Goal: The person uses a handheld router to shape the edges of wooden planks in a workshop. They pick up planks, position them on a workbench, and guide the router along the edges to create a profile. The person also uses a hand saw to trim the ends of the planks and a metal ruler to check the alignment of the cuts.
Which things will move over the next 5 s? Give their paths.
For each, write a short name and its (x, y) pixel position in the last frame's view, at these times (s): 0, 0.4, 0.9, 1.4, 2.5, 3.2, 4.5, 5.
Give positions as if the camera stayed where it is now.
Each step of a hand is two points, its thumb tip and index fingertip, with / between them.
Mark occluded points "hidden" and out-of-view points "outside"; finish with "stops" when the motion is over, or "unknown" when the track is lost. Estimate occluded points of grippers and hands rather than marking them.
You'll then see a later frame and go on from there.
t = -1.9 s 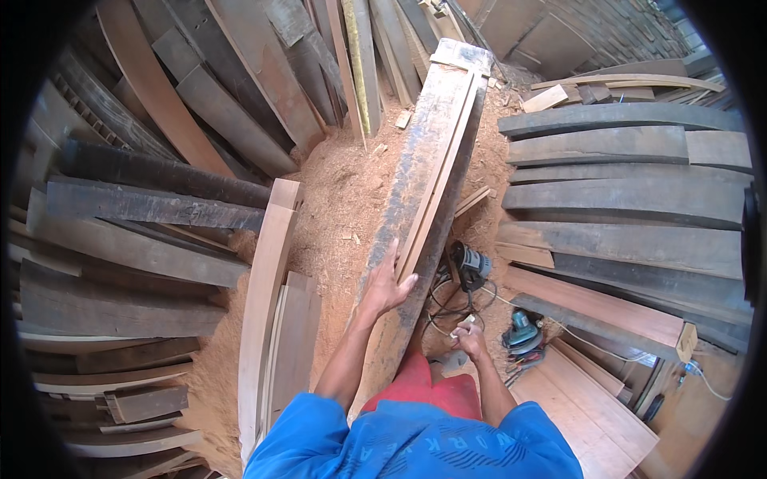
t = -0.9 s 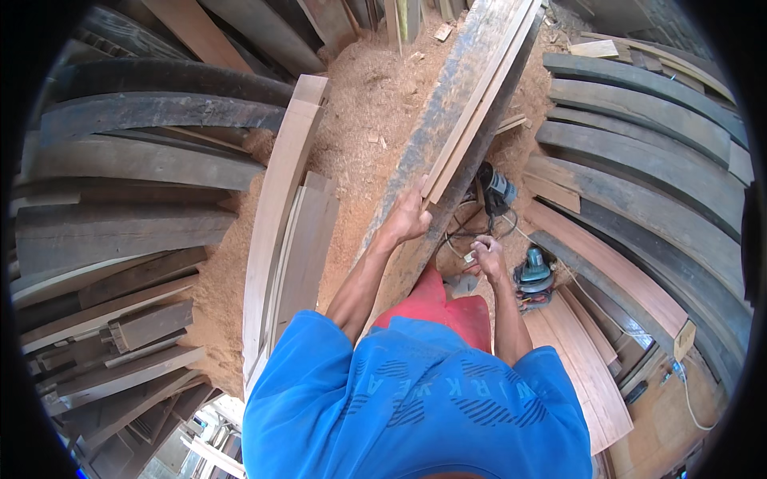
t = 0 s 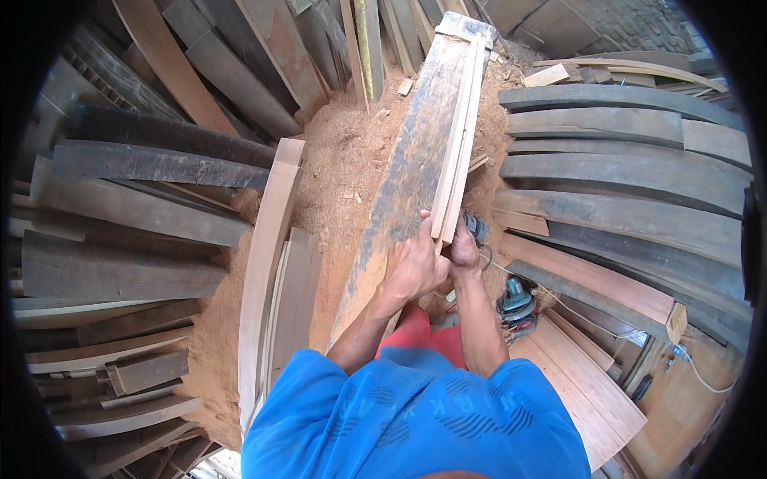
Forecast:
grooved wooden plank with tenon ends: (460, 141) (457, 158) (413, 208) (411, 225) (391, 204) (405, 236) (392, 234) (532, 337)
metal try square: hidden hidden hidden hidden (440, 350) (440, 350) (447, 372) (516, 418)
left hand: (436, 257)/(425, 218) (438, 225)/(420, 190) (404, 242)/(405, 221) (393, 277)/(390, 247) (376, 274)/(364, 238) (385, 279)/(396, 253) (392, 253)/(388, 213) (456, 382)/(480, 311)
right hand: (461, 208)/(433, 207) (457, 225)/(431, 226) (404, 283)/(397, 276) (423, 242)/(420, 237) (472, 331)/(470, 333) (420, 364)/(418, 368) (457, 377)/(456, 379) (520, 440)/(540, 430)

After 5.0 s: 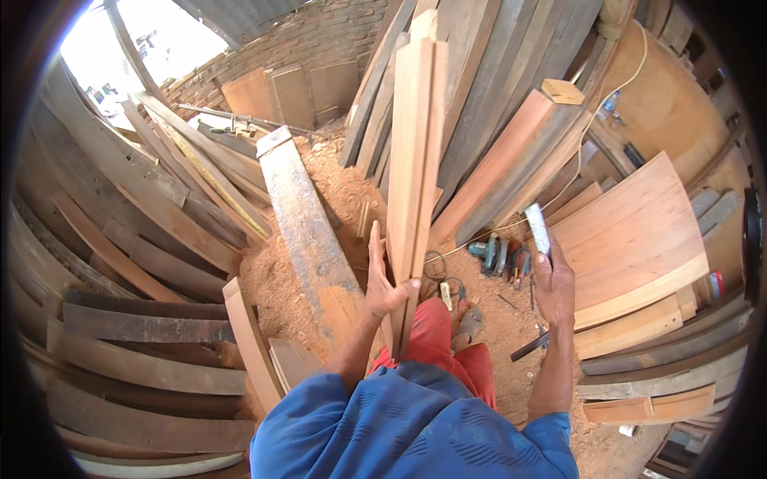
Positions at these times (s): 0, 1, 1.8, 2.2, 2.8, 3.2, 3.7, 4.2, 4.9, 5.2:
grooved wooden plank with tenon ends: (411, 192) (418, 201) (421, 199) (424, 203) (425, 205) (424, 205) (423, 205) (420, 213) (429, 205) (390, 174)
metal try square: (545, 269) (564, 251) (561, 255) (566, 251) (564, 237) (564, 236) (547, 241) (534, 311) (546, 334) (508, 303)
left hand: (420, 281)/(372, 226) (427, 293)/(381, 237) (429, 298)/(388, 238) (432, 298)/(382, 244) (435, 294)/(381, 244) (435, 293)/(381, 243) (428, 295)/(384, 238) (411, 295)/(400, 234) (423, 297)/(402, 239) (408, 288)/(359, 225)
right hand: (544, 253)/(549, 229) (505, 254)/(497, 217) (499, 255)/(500, 224) (506, 248)/(507, 222) (504, 235)/(503, 206) (502, 232)/(502, 203) (507, 232)/(507, 203) (530, 293)/(535, 288) (546, 319)/(547, 320) (485, 298)/(492, 282)

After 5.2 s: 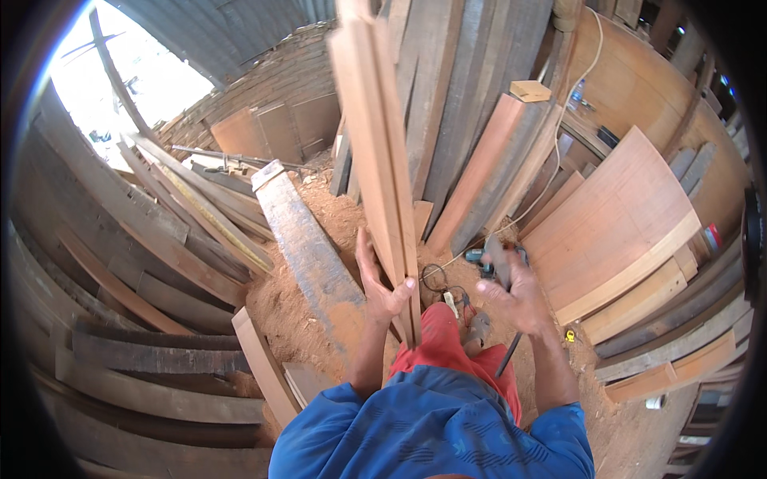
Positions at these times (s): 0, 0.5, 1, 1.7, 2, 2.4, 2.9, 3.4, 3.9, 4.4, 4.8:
grooved wooden plank with tenon ends: (383, 180) (379, 262) (461, 251) (464, 250) (413, 302) (379, 345) (370, 344) stops
metal try square: (509, 287) (484, 277) (511, 263) (494, 277) (497, 315) (475, 313) (456, 318) (456, 318) (455, 319) stops
left hand: (413, 278)/(361, 230) (404, 264)/(401, 228) (423, 287)/(446, 249) (412, 268)/(430, 266) (388, 301)/(408, 317) (366, 346)/(376, 357) (356, 344)/(370, 354) (356, 343)/(370, 354) (356, 341)/(371, 351) (349, 344)/(364, 350) (348, 342)/(363, 348)
right hand: (485, 277)/(489, 264) (490, 237)/(471, 249) (488, 259)/(491, 227) (472, 284)/(482, 226) (484, 298)/(495, 286) (456, 318)/(455, 301) (436, 325)/(432, 310) stops

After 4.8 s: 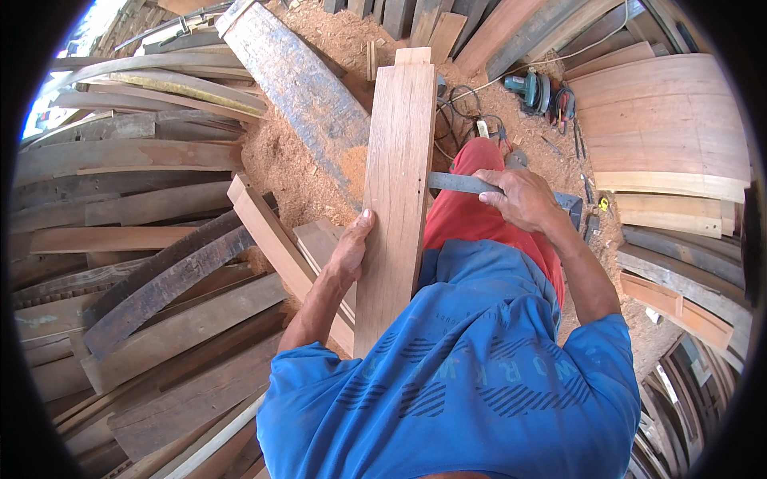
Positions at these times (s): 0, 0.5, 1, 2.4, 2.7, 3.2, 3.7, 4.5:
grooved wooden plank with tenon ends: (395, 201) (396, 201) (396, 201) (387, 201) (393, 199) (348, 247) (360, 261) (379, 249)
metal try square: (509, 190) (513, 190) (512, 190) (587, 225) (593, 231) hidden hidden hidden
left hand: (369, 210)/(389, 211) (369, 208)/(389, 210) (369, 209)/(390, 212) (370, 208)/(395, 230) (378, 205)/(404, 214) (328, 248)/(337, 245) (335, 254)/(338, 252) (364, 247)/(356, 246)
right hand: (487, 195)/(480, 175) (493, 199)/(486, 178) (489, 194)/(484, 176) (594, 220)/(595, 226) (586, 240)/(582, 240) (550, 167)/(549, 170) (532, 177)/(532, 180) (543, 177)/(542, 180)

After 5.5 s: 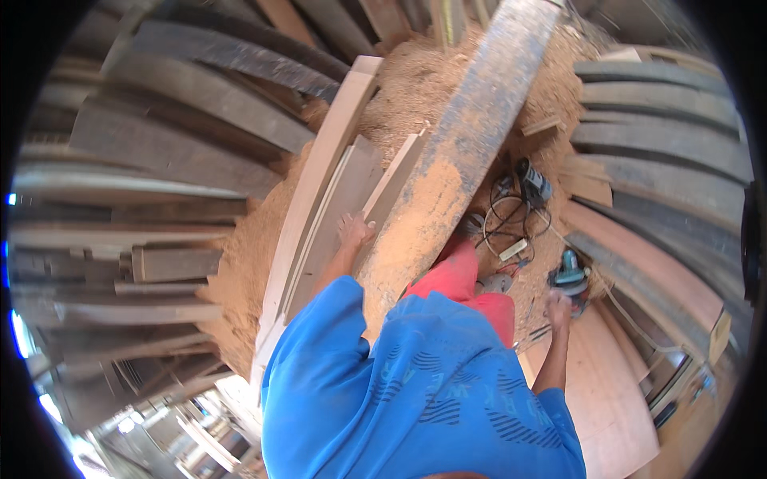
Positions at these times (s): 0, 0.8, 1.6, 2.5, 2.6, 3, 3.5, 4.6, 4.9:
grooved wooden plank with tenon ends: hidden (257, 450) (249, 333) (184, 347) (167, 351) (123, 360) (343, 274) (484, 145) (505, 130)
left hand: (371, 227)/(361, 212) (420, 280)/(389, 263) (284, 321)/(299, 327) (239, 338)/(241, 331) (230, 337)/(232, 325) (223, 307)/(231, 257) (400, 219)/(369, 194) (456, 207)/(438, 166) (457, 205)/(439, 160)

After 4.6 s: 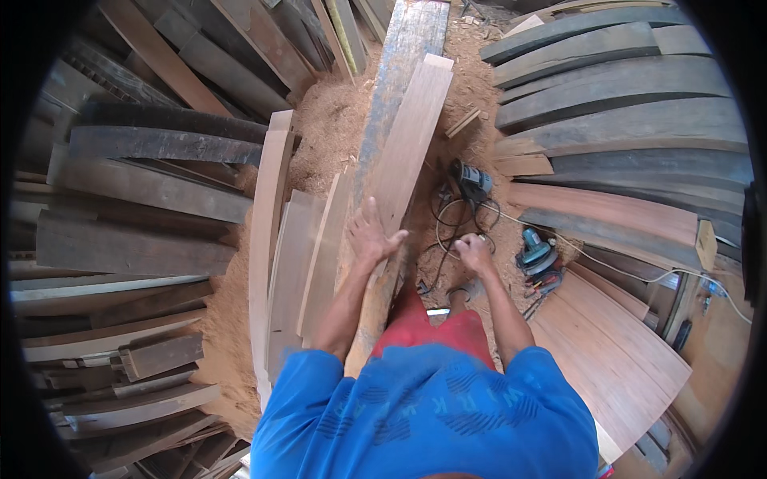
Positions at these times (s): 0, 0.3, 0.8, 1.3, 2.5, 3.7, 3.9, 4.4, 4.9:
grooved wooden plank with tenon ends: (399, 168) (415, 147) (409, 153) (413, 146) (440, 153) stops
handheld router with wooden fence: (471, 182) (471, 182) (471, 179) (487, 235) (515, 347) (501, 355) (502, 361) (497, 361) (493, 361)
left hand: (398, 231)/(370, 199) (399, 229)/(369, 193) (396, 226)/(373, 188) (409, 227)/(396, 198) (496, 312)/(505, 263) (494, 314)/(503, 264) (491, 316)/(500, 268) (477, 321)/(489, 275) (475, 325)/(484, 286)
right hand: (457, 242)/(461, 241) (473, 230)/(482, 222) (469, 201)/(468, 198) (493, 238)/(491, 250) (539, 386)/(546, 354) (528, 369)/(537, 345) (531, 379)/(534, 362) (533, 384)/(536, 358) (524, 370)/(551, 346)

